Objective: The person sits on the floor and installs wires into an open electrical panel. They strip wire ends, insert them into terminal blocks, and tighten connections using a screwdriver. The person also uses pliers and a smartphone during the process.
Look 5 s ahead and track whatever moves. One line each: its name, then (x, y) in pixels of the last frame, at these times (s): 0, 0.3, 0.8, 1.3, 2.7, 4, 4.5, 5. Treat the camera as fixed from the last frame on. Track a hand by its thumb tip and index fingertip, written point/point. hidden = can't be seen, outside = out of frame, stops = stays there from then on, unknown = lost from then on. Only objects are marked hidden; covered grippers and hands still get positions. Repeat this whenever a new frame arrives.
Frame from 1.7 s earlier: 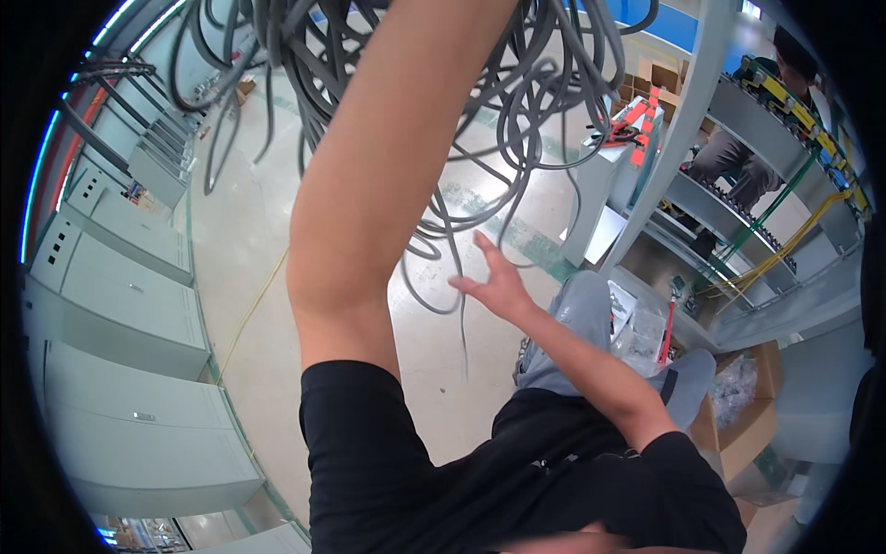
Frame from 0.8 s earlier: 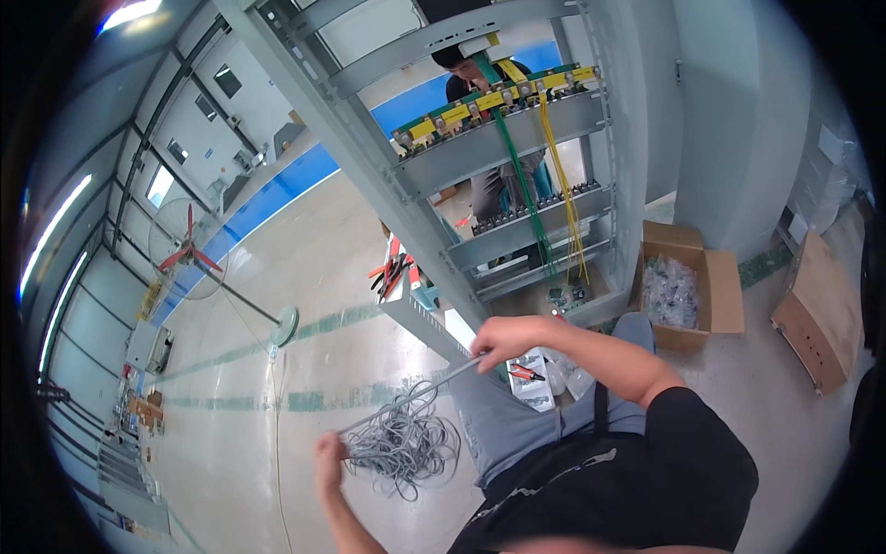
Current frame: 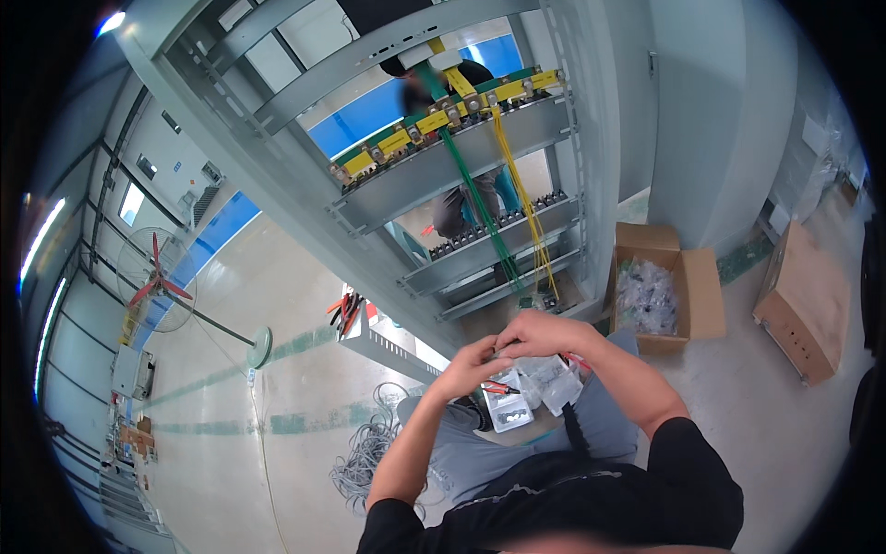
single gray cable strand: (496, 352) (477, 266) (452, 181) (445, 146) (450, 143) (451, 215) (397, 408) (412, 415)
left hand: (506, 362)/(507, 345) (446, 283)/(444, 286) (415, 201)/(412, 199) (412, 172)/(408, 170) (420, 163)/(415, 157) (422, 248)/(418, 245) (384, 427)/(382, 428) (403, 426)/(403, 427)
right hand: (506, 357)/(501, 349) (527, 253)/(519, 253) (497, 149)/(496, 150) (485, 122)/(484, 132) (499, 117)/(493, 128) (501, 159)/(504, 171) (381, 351)/(379, 341) (349, 302)/(347, 291)

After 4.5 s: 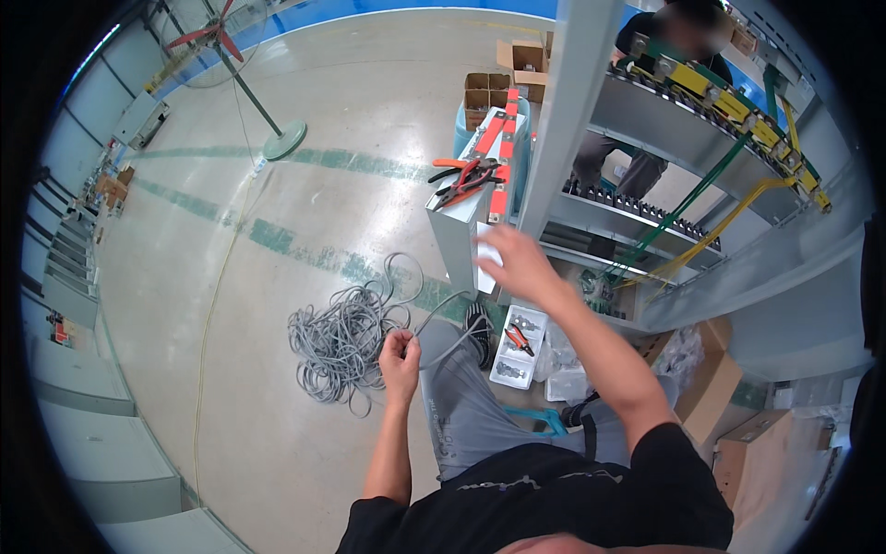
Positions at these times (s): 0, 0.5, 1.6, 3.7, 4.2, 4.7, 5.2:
single gray cable strand: (443, 325) (446, 335) hidden (539, 334) (595, 328) (605, 345) (613, 365)
black-handled pliers: hidden hidden hidden (588, 463) (608, 374) (611, 395) (599, 382)
left hand: (415, 339)/(412, 338) (428, 340)/(426, 341) (459, 219)/(456, 187) (524, 351)/(530, 345) (578, 347)/(582, 344) (594, 357)/(595, 351) (610, 366)/(615, 354)
right hand: (483, 261)/(485, 246) (461, 167)/(463, 152) (444, 151)/(435, 153) (600, 461)/(595, 451) (624, 403)/(621, 388) (588, 415)/(583, 415) (595, 404)/(593, 381)

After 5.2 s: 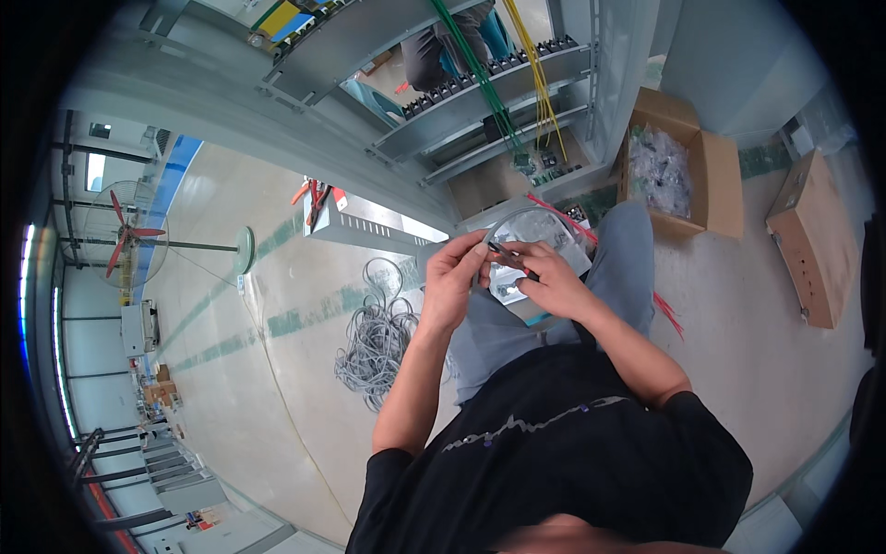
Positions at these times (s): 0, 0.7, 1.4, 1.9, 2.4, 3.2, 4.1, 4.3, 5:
single gray cable strand: (490, 242) (502, 240) (499, 306) (550, 238) (502, 218) (452, 232) (473, 228) (469, 224) (473, 219)
black-handled pliers: (514, 260) (510, 273) (525, 307) (563, 270) (556, 267) (498, 241) (520, 236) (518, 236) (528, 240)
left hand: (482, 247)/(489, 230) (492, 261)/(495, 240) (525, 267)/(534, 271) (553, 217)/(564, 228) (493, 199)/(507, 207) (440, 219)/(451, 226) (461, 219)/(472, 226) (459, 215)/(470, 222) (453, 208)/(466, 208)
right hand: (524, 283)/(507, 263) (515, 296)/(500, 268) (522, 322)/(517, 308) (553, 286)/(553, 274) (533, 267)/(541, 268) (478, 247)/(478, 250) (503, 235)/(497, 238) (496, 242)/(492, 239) (505, 237)/(499, 232)

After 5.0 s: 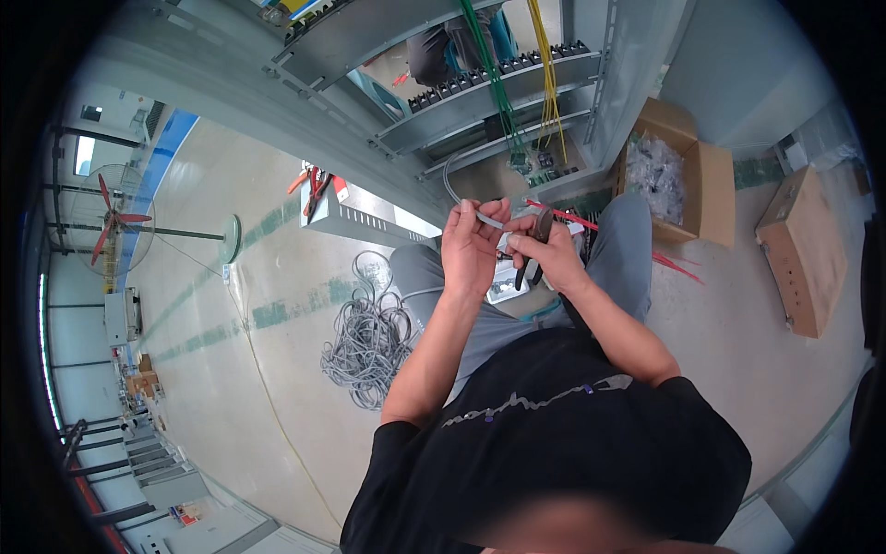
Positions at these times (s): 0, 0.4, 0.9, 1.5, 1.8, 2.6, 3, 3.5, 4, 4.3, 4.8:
single gray cable strand: (482, 217) (483, 218) (482, 219) (482, 228) (485, 201) (423, 18) outside outside outside outside outside
black-handled pliers: (536, 241) (534, 232) (540, 232) (541, 237) (547, 217) (471, 29) outside outside outside outside outside
left hand: (462, 205)/(475, 206) (464, 206)/(477, 208) (492, 220)/(493, 219) (490, 228)/(495, 226) (501, 241)/(496, 247) (411, 39)/(408, 56) outside/(397, 16) (396, 12)/(394, 32) (417, 6)/(417, 29) outside/(440, 3) (449, 1)/outside
right hand: (514, 237)/(507, 231) (509, 232)/(504, 227) (516, 235)/(513, 235) (521, 234)/(516, 238) (519, 206)/(517, 211) (445, 14)/(445, 22) outside outside outside outside outside

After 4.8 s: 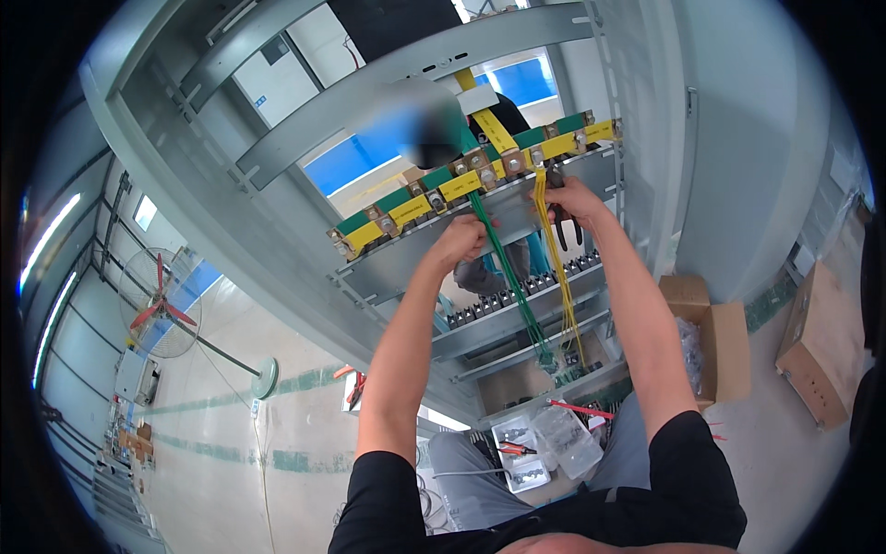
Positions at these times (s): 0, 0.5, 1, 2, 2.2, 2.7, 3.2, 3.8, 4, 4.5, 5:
single gray cable strand: (505, 208) (500, 208) (501, 193) (501, 190) (499, 189) (505, 189) (528, 182) (530, 177) (530, 177) (522, 180) (520, 178)
left hand: (483, 233)/(497, 226) (474, 233)/(472, 223) (469, 222)/(464, 218) (462, 216)/(456, 213) (461, 215)/(455, 213) (462, 218)/(455, 212) (517, 210)/(519, 195) (515, 195)/(518, 184) stops
right hand: (532, 192)/(530, 193) (541, 184)/(539, 185) (547, 178)/(543, 181) (546, 178)/(543, 179) (547, 181)/(542, 181) (542, 168)/(542, 171) (543, 165)/(545, 168) (543, 174)/(543, 170) (544, 177)/(542, 164) (537, 178)/(538, 172) (536, 179)/(540, 177)

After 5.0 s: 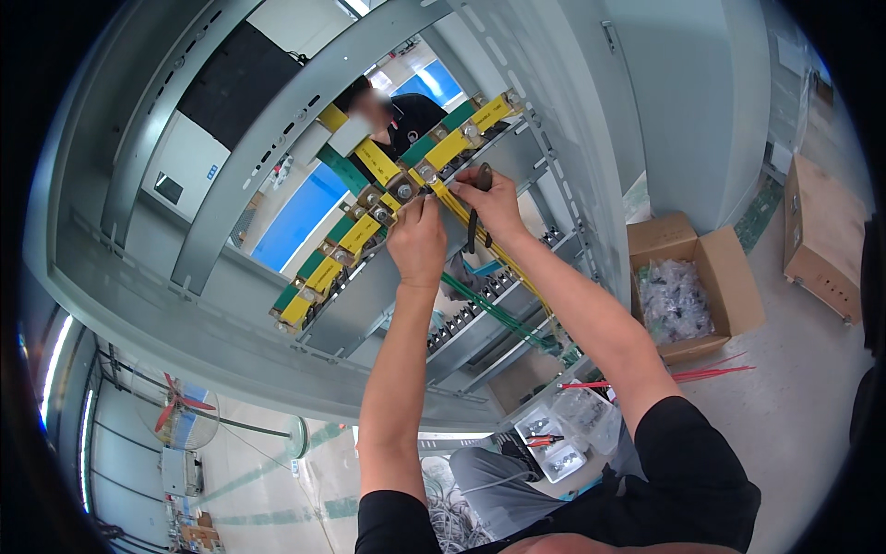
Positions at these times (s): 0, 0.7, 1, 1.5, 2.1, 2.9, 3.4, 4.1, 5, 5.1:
single gray cable strand: (436, 190) (436, 188) (435, 188) (440, 187) (436, 189) (463, 268) (493, 336) (510, 376) (517, 379) (517, 379)
black-handled pliers: (479, 198) (478, 201) (475, 199) (478, 199) (471, 191) (521, 271) (544, 345) (553, 368) (580, 387) (580, 388)
left hand: (432, 208)/(430, 200) (433, 208)/(429, 198) (432, 207)/(429, 197) (438, 203)/(436, 198) (438, 204)/(434, 198) (455, 275)/(450, 269) (491, 345)/(486, 330) (498, 385)/(498, 374) (531, 396)/(534, 386) (531, 397)/(534, 388)
right hand: (454, 184)/(458, 180) (453, 183)/(457, 183) (452, 181)/(454, 186) (454, 180)/(454, 185) (450, 175)/(451, 179) (482, 270)/(480, 261) (504, 342)/(500, 328) (525, 376)/(521, 367) (541, 389)/(547, 375) (540, 391)/(546, 377)

